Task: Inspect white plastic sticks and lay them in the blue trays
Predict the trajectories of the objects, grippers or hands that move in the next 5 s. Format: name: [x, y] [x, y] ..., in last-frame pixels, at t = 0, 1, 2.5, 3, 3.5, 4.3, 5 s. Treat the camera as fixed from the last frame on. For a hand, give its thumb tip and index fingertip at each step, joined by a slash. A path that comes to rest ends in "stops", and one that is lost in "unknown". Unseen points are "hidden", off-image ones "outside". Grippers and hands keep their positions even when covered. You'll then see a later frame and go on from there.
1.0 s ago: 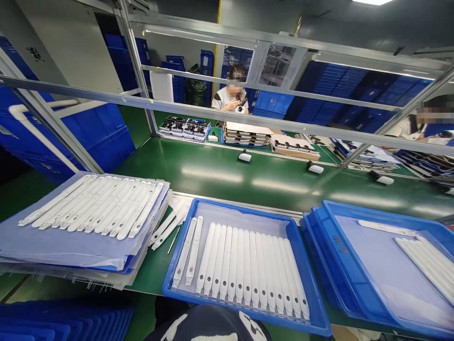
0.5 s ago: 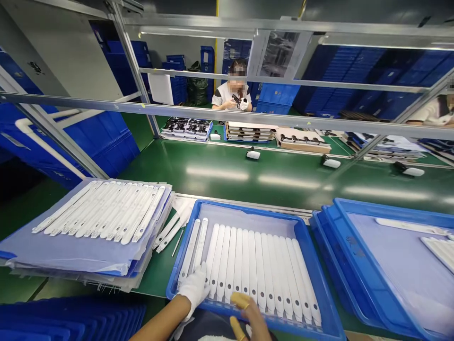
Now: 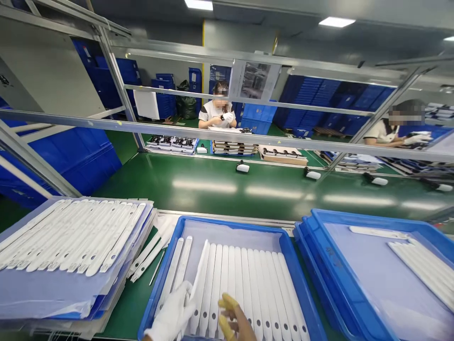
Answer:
white plastic stick: [199, 278] [220, 318] [225, 273] [231, 294] [229, 294] [210, 276] [207, 263]
right hand: [222, 305]/[220, 292] [236, 279]/[201, 282] [238, 230]/[233, 221] [247, 254]/[228, 245] [248, 242]/[233, 238] [224, 230]/[221, 229] [212, 225]/[219, 223]

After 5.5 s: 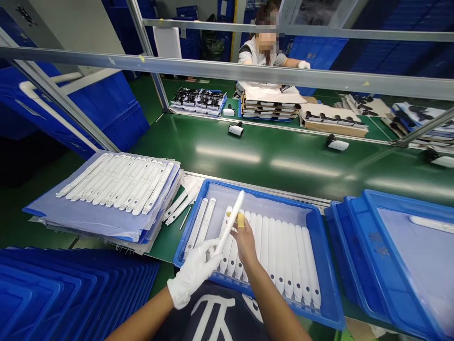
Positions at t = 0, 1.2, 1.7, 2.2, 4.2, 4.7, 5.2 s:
white plastic stick: [228, 227] [215, 235] stops
white plastic stick: [227, 249] [242, 252] [266, 289] [283, 292] [258, 265] [218, 233] [222, 239]
white plastic stick: [233, 252] [233, 252] [233, 252] [233, 252] [233, 252] [230, 236] [238, 241]
left hand: [221, 251]/[224, 243] [236, 292]/[238, 289] unknown
right hand: [236, 213]/[232, 211] [256, 236]/[232, 228] [269, 265]/[232, 246] [279, 230]/[256, 205] [264, 220]/[247, 214] [224, 240]/[229, 227] [235, 227]/[236, 226]

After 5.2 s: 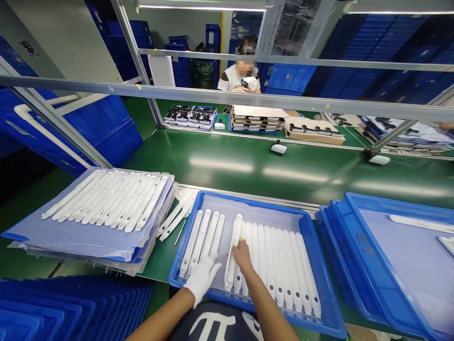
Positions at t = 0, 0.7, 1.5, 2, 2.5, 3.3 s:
white plastic stick: [233, 251] [251, 275] [261, 265] [262, 260] [262, 255] [249, 269]
left hand: [222, 261]/[222, 254] [260, 274]/[262, 276] [256, 337]/[255, 315] [243, 290]/[250, 291] [255, 337]/[249, 285] [239, 304]/[258, 311]
right hand: [230, 237]/[230, 236] [264, 255]/[232, 246] [263, 204]/[255, 194] [262, 202]/[258, 190] [262, 202]/[255, 191] [254, 209]/[252, 201]

